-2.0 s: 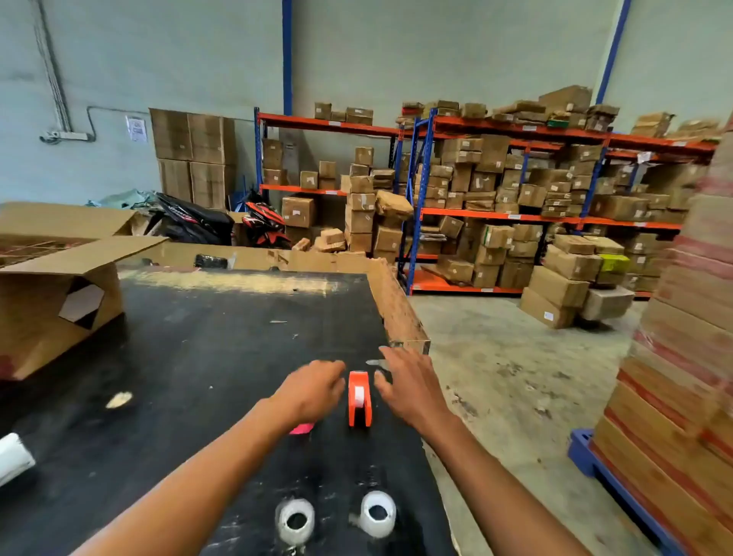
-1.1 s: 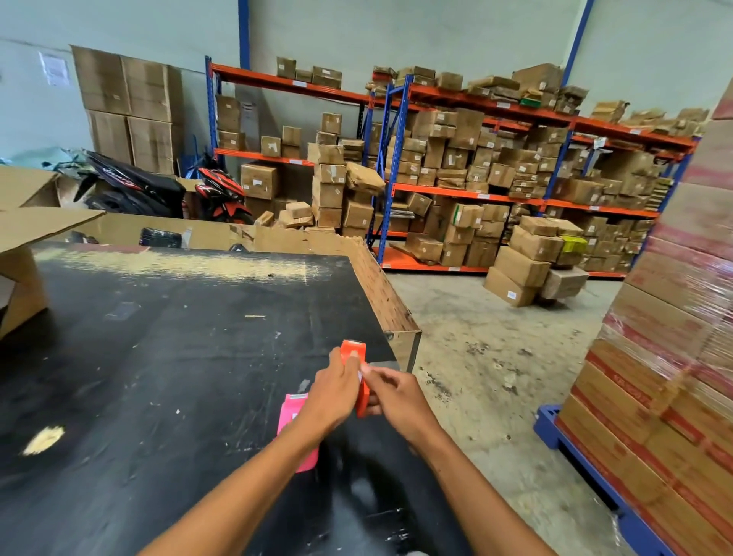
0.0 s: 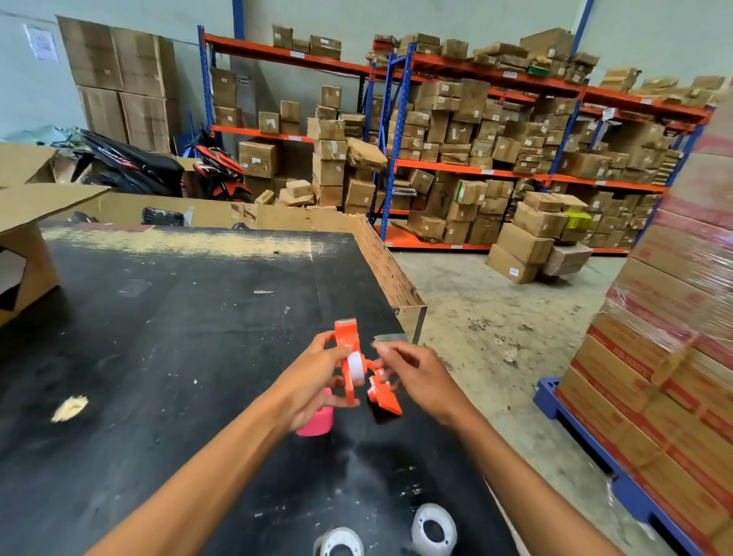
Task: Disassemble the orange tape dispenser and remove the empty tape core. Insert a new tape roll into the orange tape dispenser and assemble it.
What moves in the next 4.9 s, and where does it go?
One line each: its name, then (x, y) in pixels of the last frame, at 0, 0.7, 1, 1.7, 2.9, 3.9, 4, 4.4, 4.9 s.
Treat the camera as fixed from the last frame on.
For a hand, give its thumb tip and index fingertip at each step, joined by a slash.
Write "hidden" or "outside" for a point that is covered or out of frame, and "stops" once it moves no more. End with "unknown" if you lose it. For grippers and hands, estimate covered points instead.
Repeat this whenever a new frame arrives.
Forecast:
orange tape dispenser body: (347, 359) (434, 448) (421, 544) outside (341, 363) (299, 340) (297, 340) (300, 342) (308, 346)
orange dispenser side cover: (384, 392) (384, 392) (384, 392) (384, 392) (366, 360) (321, 349) (322, 348) (322, 350) (330, 355)
empty white tape core: (356, 368) (478, 536) stops
clear tape roll: (434, 530) (434, 530) (430, 526) (412, 541) (348, 368) (308, 351) (308, 349) (307, 351) (315, 356)
left hand: (357, 348)/(356, 335) (439, 427)/(423, 402) (428, 517)/(402, 474) (410, 524)/(405, 477) (339, 344)/(344, 337) (298, 324)/(303, 306) (297, 325)/(303, 306) (296, 324)/(305, 308) (306, 329)/(309, 302)
right hand: (377, 350)/(368, 357) outside/(471, 528) outside/(417, 513) (427, 552)/(407, 533) (368, 366)/(359, 349) (321, 346)/(312, 328) (321, 342)/(314, 323) (323, 346)/(312, 331) (310, 360)/(307, 333)

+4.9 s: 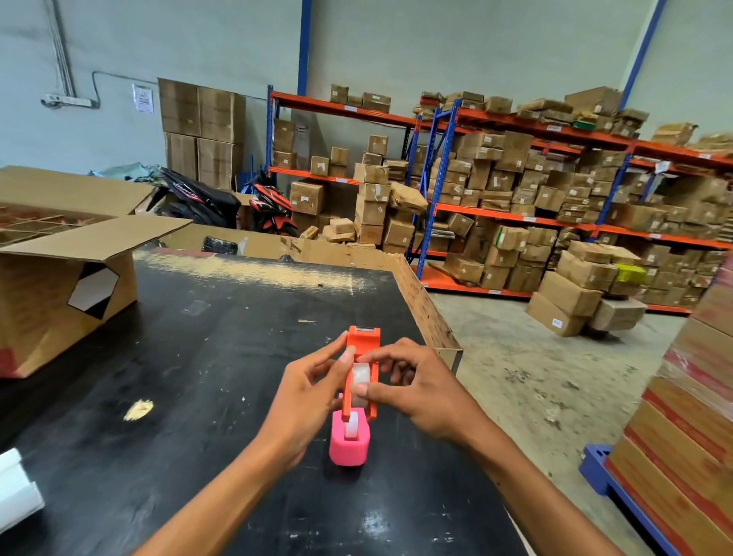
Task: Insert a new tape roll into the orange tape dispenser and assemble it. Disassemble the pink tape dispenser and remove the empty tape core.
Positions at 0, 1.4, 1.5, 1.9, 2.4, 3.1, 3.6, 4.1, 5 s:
orange tape dispenser body: (360, 370) (413, 398) (422, 408) (433, 431) (422, 429) stops
orange dispenser side cover: (374, 382) (428, 403) (436, 413) (445, 437) (439, 445) stops
clear tape roll: (361, 382) (417, 402) (426, 411) (436, 432) stops
clear tape roll: outside outside outside outside outside outside outside outside (347, 479)
empty white tape core: (352, 426) (352, 426) (352, 426) (352, 426) (357, 419) (366, 402) (435, 449) outside outside
small clear spindle: hidden hidden hidden hidden hidden hidden (417, 445) (419, 533) (334, 488)
left hand: (354, 356)/(357, 332) (416, 381)/(400, 387) (422, 388)/(414, 403) (423, 416)/(431, 434) (368, 419)/(357, 391) (366, 459)/(343, 418) (420, 435)/(434, 458) (415, 519)/(420, 518) (334, 491)/(341, 480)
right hand: (356, 385)/(355, 360) (432, 375)/(420, 386) (438, 393)/(424, 397) (441, 424)/(433, 424) (412, 391)/(404, 384) (361, 412)/(363, 410) (431, 461)/(423, 430) outside/(450, 542) (347, 516)/(362, 425)

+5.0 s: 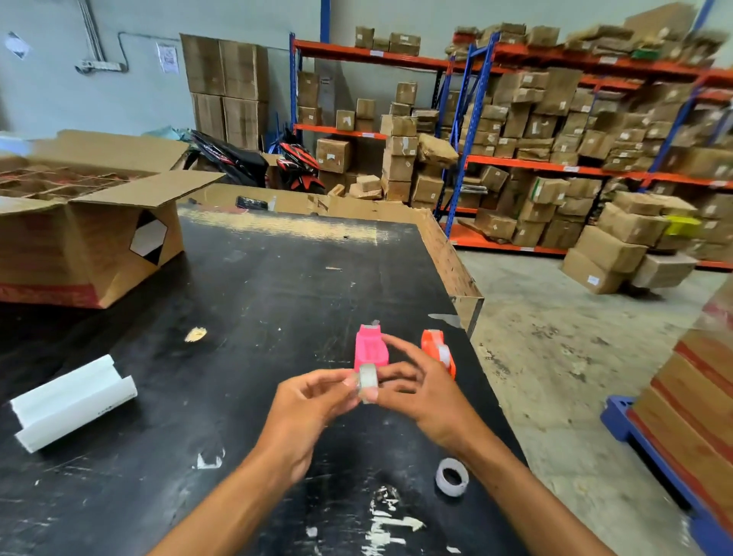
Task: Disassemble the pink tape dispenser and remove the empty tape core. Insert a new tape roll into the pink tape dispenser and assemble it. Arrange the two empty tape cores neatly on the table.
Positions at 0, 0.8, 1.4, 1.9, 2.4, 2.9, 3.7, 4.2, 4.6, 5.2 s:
clear tape roll: (368, 382) (395, 356) (384, 335) (374, 327) (373, 340) (375, 342) (374, 339) (384, 344) (391, 343) (407, 354)
pink tape dispenser: (370, 349) (370, 349) (370, 349) (370, 349) (370, 349) (373, 352) (374, 351) (385, 356) (390, 354) (392, 346)
empty white tape core: (452, 477) (452, 477) (452, 477) (452, 477) (452, 477) (452, 477) (452, 477) (452, 477) (452, 477) (486, 494)
left hand: (355, 381)/(361, 375) (383, 351)/(393, 345) (374, 336)/(387, 341) (362, 341)/(375, 344) (361, 340)/(370, 338) (359, 341)/(371, 343) (376, 346)/(368, 334) (386, 352)/(381, 341) (394, 350)/(382, 335) (483, 487)/(465, 439)
right hand: (365, 398)/(379, 336) (389, 373)/(399, 337) (378, 343)/(372, 331) (369, 321)/(371, 333) (367, 337)/(371, 349) (369, 351)/(373, 340) (371, 325)/(374, 329) (382, 320)/(381, 322) (438, 320)/(433, 313) (512, 507)/(490, 449)

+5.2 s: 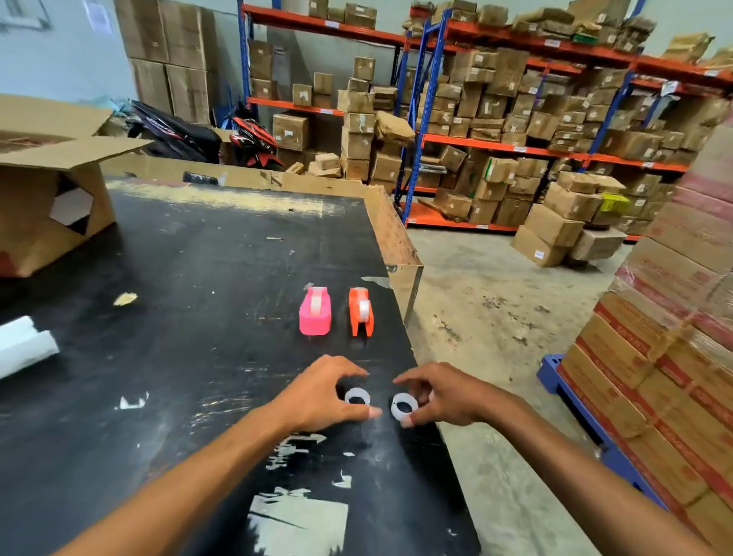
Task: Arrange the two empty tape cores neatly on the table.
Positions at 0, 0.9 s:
empty white tape core: (404, 406) (275, 327)
empty white tape core: (357, 400) (186, 293)
left hand: (376, 408)/(369, 374) (233, 323)/(232, 303)
right hand: (399, 422)/(390, 382) (260, 326)/(257, 305)

